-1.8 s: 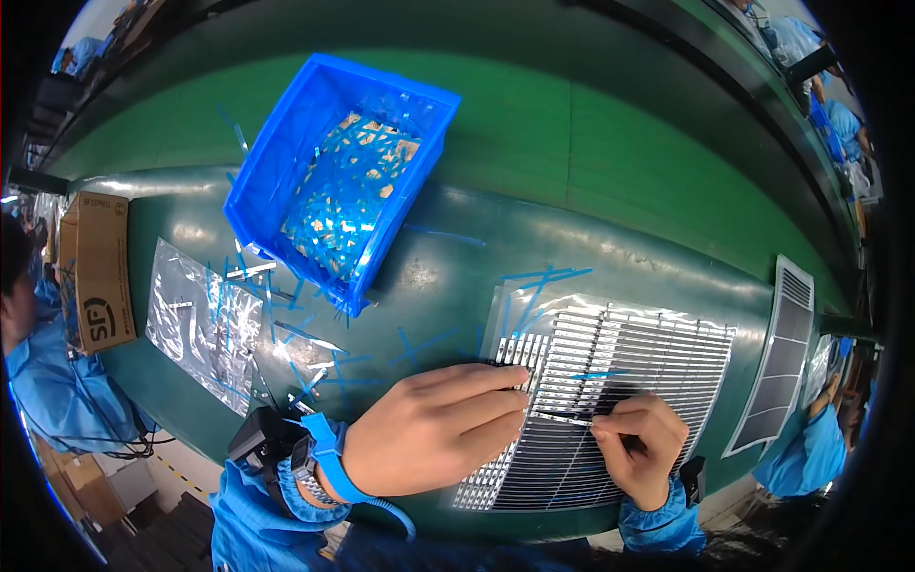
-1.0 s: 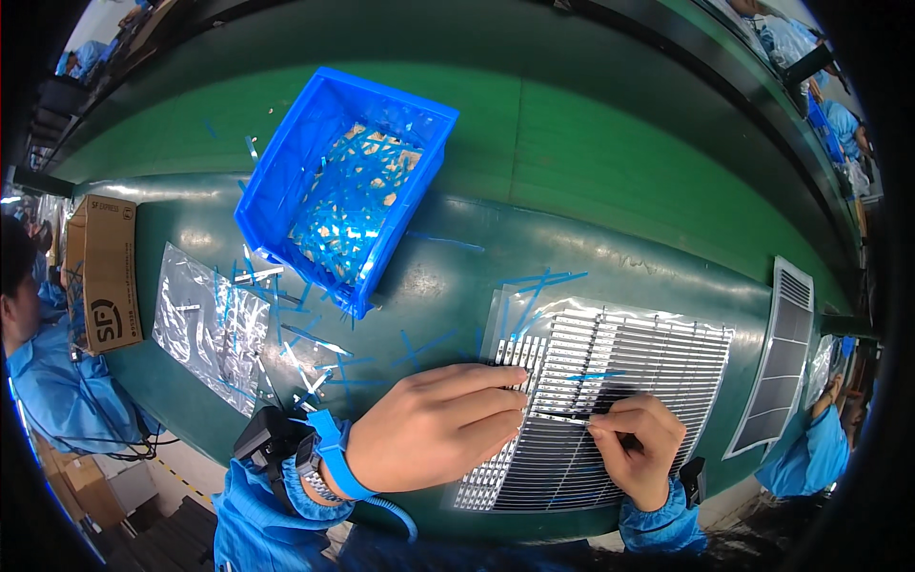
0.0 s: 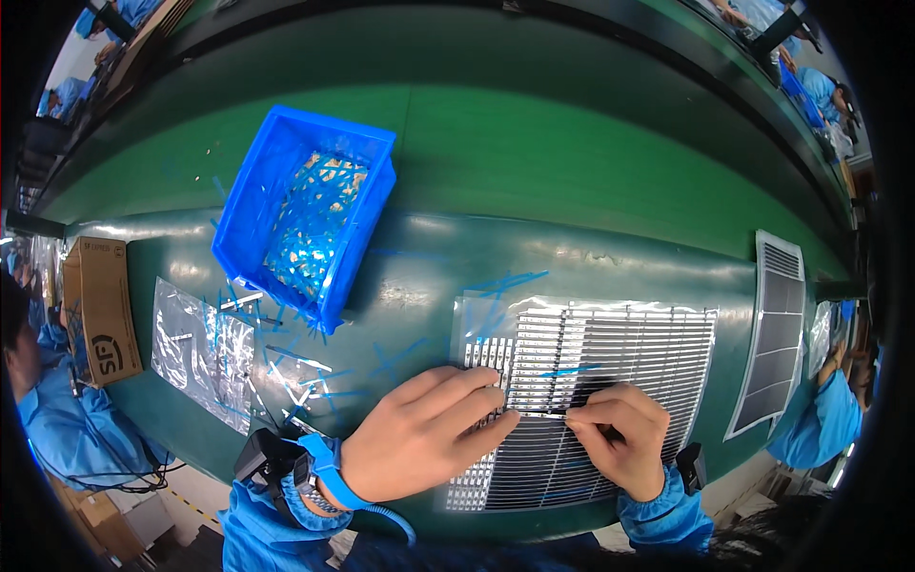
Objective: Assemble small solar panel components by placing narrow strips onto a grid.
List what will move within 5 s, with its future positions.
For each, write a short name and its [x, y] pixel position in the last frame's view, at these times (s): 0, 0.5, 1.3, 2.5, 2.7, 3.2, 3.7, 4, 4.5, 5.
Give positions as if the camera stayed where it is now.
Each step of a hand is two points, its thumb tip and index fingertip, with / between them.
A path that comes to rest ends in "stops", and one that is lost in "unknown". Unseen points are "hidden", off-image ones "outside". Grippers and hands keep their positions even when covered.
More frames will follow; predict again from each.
narrow silver strip: hidden hidden hidden hidden hidden hidden hidden [555, 434] [549, 414] [561, 424]
left hand: [477, 440]/[511, 418] [477, 442]/[517, 414] [488, 460]/[541, 416] [426, 453]/[434, 425] [308, 388]/[303, 372] [303, 348]/[298, 343] [343, 408]/[352, 397] [500, 442]/[535, 437] [505, 409]/[528, 400] [516, 427]/[542, 413]
right hand: [567, 424]/[574, 414] [564, 424]/[572, 412] [567, 420]/[568, 404] [569, 415]/[580, 398] [565, 420]/[575, 398] [567, 416]/[575, 396] [579, 461]/[588, 438] [556, 468]/[565, 431] [570, 413]/[575, 405] [574, 427]/[575, 409]

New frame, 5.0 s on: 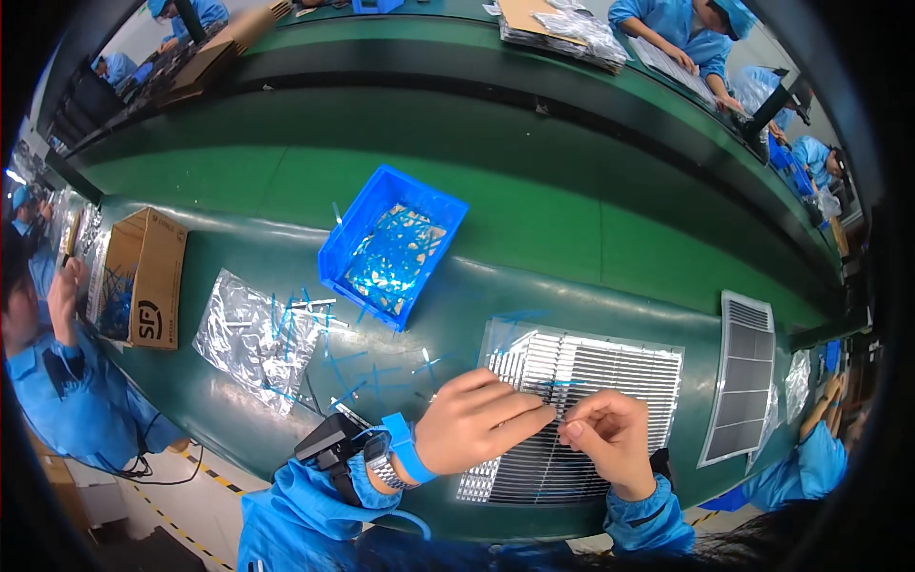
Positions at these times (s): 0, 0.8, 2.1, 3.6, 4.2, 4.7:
left hand: [524, 423]/[545, 408] [517, 368]/[512, 364] [528, 421]/[524, 414] [525, 412]/[529, 411] [528, 420]/[529, 421] [439, 337]/[451, 319]
right hand: [567, 427]/[568, 415] [459, 287]/[454, 256] [557, 418]/[557, 407] [568, 416]/[572, 398] [561, 425]/[568, 410] [618, 366]/[620, 361]

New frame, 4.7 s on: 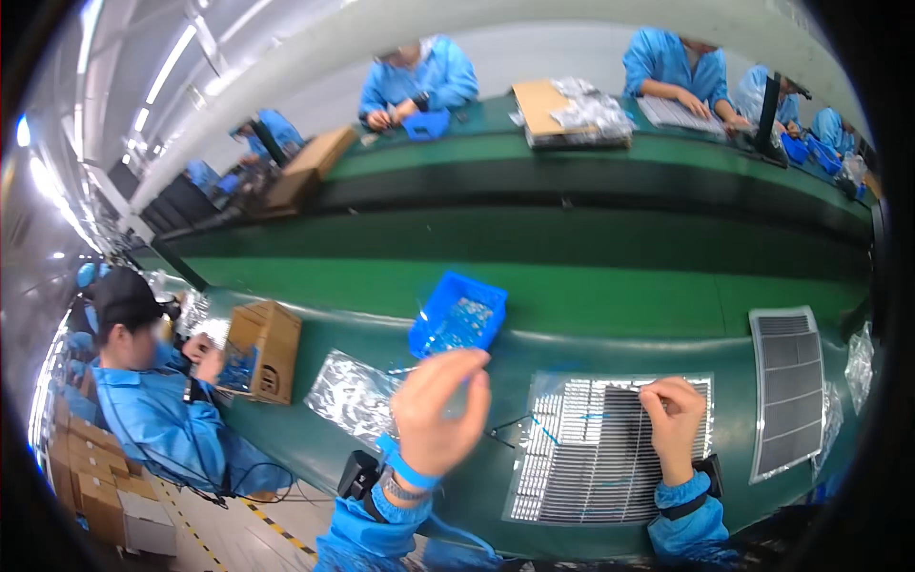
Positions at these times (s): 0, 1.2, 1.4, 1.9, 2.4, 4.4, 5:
narrow silver strip: hidden [580, 438] [575, 444] [574, 456] stops
left hand: [475, 371]/[480, 357] [537, 451]/[544, 444] [534, 452]/[542, 444] [534, 446]/[545, 429] [533, 457]/[538, 445] [537, 459]/[543, 449] [537, 470]/[558, 453]
right hand: [641, 394]/[643, 389] [606, 438]/[609, 432] [600, 447]/[604, 439] [596, 462]/[603, 455] stops

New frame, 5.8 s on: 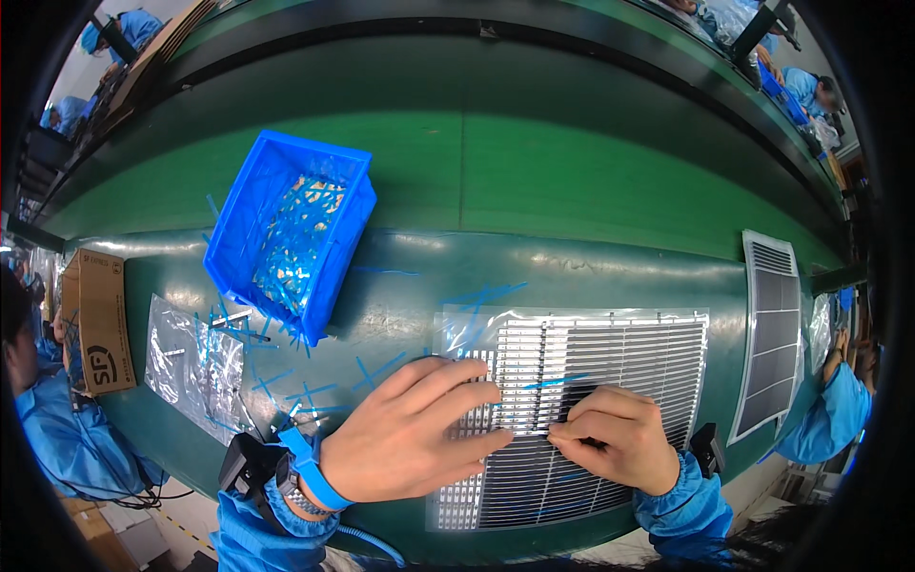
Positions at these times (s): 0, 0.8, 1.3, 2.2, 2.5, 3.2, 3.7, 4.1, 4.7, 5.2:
narrow silver strip: hidden hidden hidden [309, 438] [319, 436] hidden hidden [542, 412] [536, 416] [532, 431]
left hand: [477, 470]/[507, 442] [498, 496]/[524, 442] [492, 494]/[520, 438] [284, 439]/[286, 429] [312, 436]/[312, 426] [330, 420]/[333, 414] [562, 456]/[565, 454] [546, 443]/[558, 415] [538, 423]/[532, 414] [544, 442]/[542, 432]
right hand: [551, 444]/[559, 435] [563, 443]/[564, 428] [557, 449]/[543, 438] [565, 414]/[555, 409] [563, 412]/[555, 406] [559, 418]/[553, 410] [569, 418]/[539, 401] [552, 419]/[552, 412] [562, 419]/[559, 406] [563, 429]/[556, 424]

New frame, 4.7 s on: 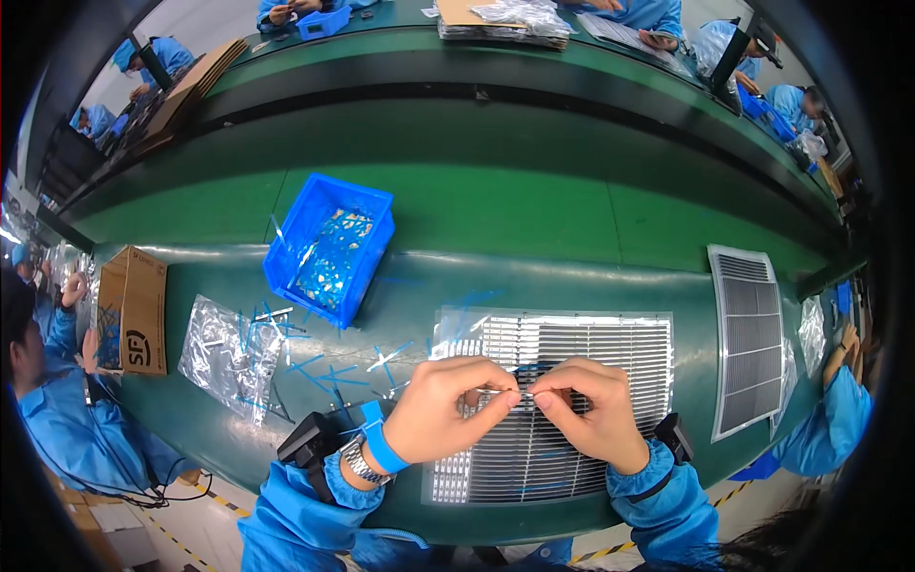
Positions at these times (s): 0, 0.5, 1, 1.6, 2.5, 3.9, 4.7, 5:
narrow silver strip: [515, 393] [512, 407] [533, 399] [534, 389] [533, 378] [506, 421] [511, 422] [518, 430]
left hand: [516, 399]/[511, 391] [521, 415]/[520, 408] [513, 410]/[511, 410] [506, 395]/[506, 392] [332, 272]/[339, 241] [463, 422]/[459, 412] [457, 437]/[454, 426] unknown
right hand: [537, 398]/[534, 387] [538, 406]/[533, 402] [538, 402]/[534, 389] [550, 391]/[556, 380] [557, 384]/[563, 373] [542, 431]/[544, 419] [546, 437]/[546, 422] [547, 437]/[546, 422]

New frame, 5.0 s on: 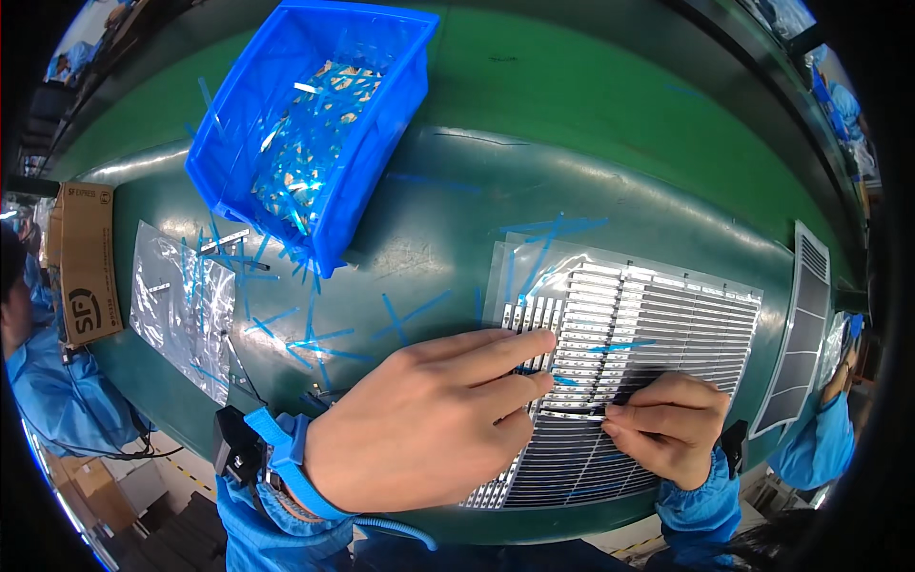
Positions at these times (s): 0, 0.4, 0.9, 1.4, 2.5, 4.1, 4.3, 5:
right hand: [606, 428]/[613, 413] [604, 427]/[613, 413] [604, 427]/[611, 414] [601, 427]/[608, 413] [598, 425]/[604, 414] [611, 418]/[598, 408] [609, 414]/[594, 406] [615, 391]/[605, 385]

